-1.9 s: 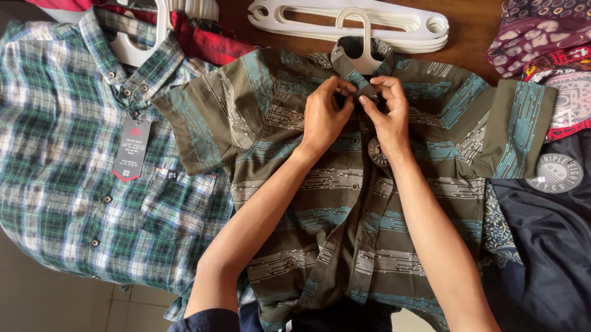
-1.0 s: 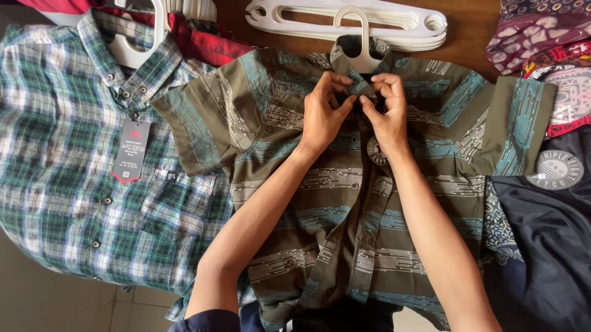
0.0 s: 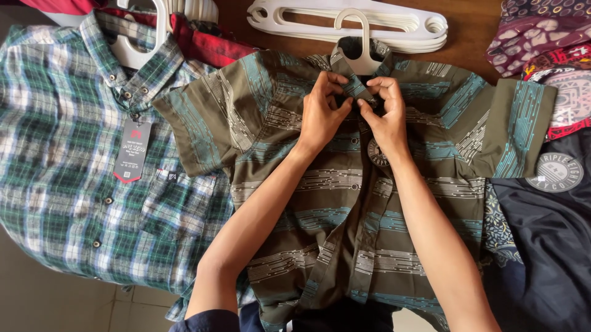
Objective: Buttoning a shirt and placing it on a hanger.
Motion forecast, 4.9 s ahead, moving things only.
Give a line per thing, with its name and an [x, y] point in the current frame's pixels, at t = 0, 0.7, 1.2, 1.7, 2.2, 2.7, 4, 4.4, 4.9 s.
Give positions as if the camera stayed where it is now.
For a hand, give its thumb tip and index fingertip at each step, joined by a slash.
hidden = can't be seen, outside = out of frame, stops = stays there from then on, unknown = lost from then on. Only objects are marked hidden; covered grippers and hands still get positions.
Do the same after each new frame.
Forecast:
left hand: [348, 101]/[343, 80] [347, 100]/[341, 82] [348, 98]/[341, 82] [346, 95]/[337, 79] [346, 96]/[339, 80] [345, 96]/[342, 81] [321, 77]/[316, 68] [370, 105]/[364, 87] [354, 100]/[349, 80]
right hand: [358, 100]/[368, 81] [353, 100]/[365, 83] [357, 99]/[367, 86] [352, 99]/[361, 93] [354, 97]/[361, 90] [353, 98]/[362, 81] [401, 85]/[400, 81] [369, 95]/[377, 87] [373, 92]/[371, 87]

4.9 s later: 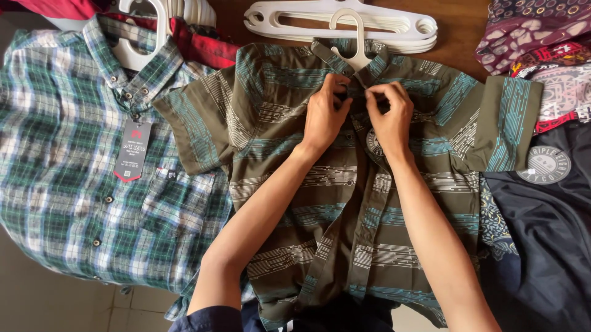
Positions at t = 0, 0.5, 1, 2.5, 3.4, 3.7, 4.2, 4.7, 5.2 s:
left hand: [350, 102]/[345, 82] [351, 104]/[349, 83] [371, 88]/[364, 75] [369, 90]/[365, 76] [367, 91]/[362, 76] stops
right hand: [368, 94]/[367, 90] [366, 98]/[366, 85] [373, 96]/[375, 87] [380, 93]/[377, 92] [377, 92]/[381, 89] [372, 96]/[375, 91] stops

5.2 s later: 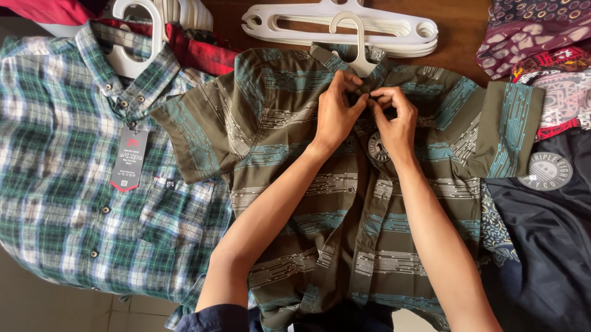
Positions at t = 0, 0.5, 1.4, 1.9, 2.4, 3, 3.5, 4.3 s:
olive striped short-sleeve shirt: [355, 179] [354, 178] [355, 180] [354, 180] [352, 179] [353, 174] [357, 166] [360, 170]
white plastic hanger: [361, 65] [361, 65] [361, 65] [361, 65] [361, 65] [352, 63] [371, 35] [360, 43]
left hand: [364, 98]/[358, 83] [365, 100]/[360, 85] [366, 97]/[359, 83] [368, 90]/[362, 77] [349, 94]/[353, 83] [352, 94]/[355, 84] [359, 96]/[361, 89] [344, 40]/[341, 13]
right hand: [370, 100]/[371, 93] [366, 102]/[369, 95] [372, 102]/[376, 93] [395, 95]/[400, 90] [380, 60]/[378, 66] [351, 42]/[354, 16] outside/[403, 0] [366, 59]/[378, 39]

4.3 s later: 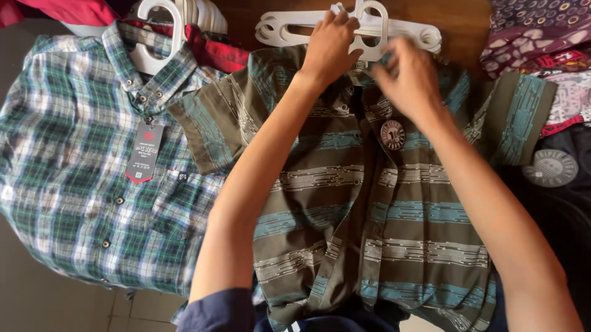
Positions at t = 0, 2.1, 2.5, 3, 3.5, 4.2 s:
olive striped short-sleeve shirt: [369, 175] [383, 167] [379, 181] [366, 170] stops
white plastic hanger: [369, 54] [381, 36] [378, 61] [362, 42] stops
left hand: [354, 52]/[352, 27] [340, 42]/[358, 18] [353, 59]/[355, 44] [343, 93]/[333, 84] [358, 84]/[351, 81] [359, 89]/[349, 77]
right hand: [375, 68]/[386, 49] [579, 159]/outside [461, 127]/[467, 115] [365, 96]/[379, 91] [378, 90]/[379, 86] [370, 99]/[370, 96]

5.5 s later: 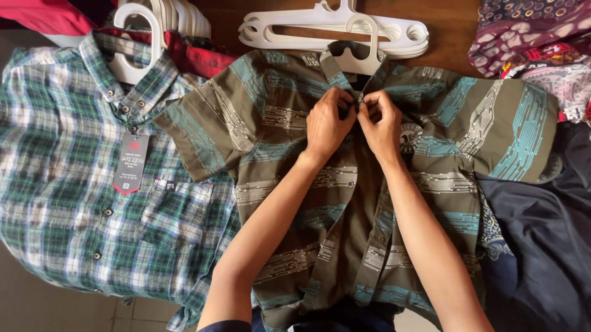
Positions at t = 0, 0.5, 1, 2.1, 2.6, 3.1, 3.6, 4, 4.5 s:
right hand: [362, 106]/[364, 102] [359, 110]/[359, 106] [361, 109]/[362, 107] [362, 110]/[361, 110] [367, 112]/[366, 115] [370, 111]/[369, 113] [363, 115]/[365, 112] [360, 114]/[364, 113] [358, 115]/[359, 112]

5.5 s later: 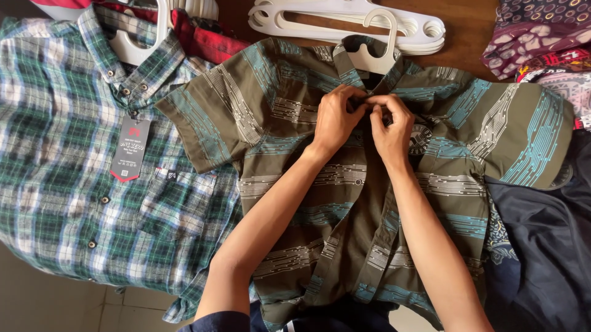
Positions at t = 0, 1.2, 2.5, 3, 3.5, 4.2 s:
right hand: [377, 107]/[367, 100] [370, 105]/[371, 101] [370, 103]/[374, 102] [370, 104]/[371, 100] [368, 106]/[367, 101] [365, 107]/[364, 103]

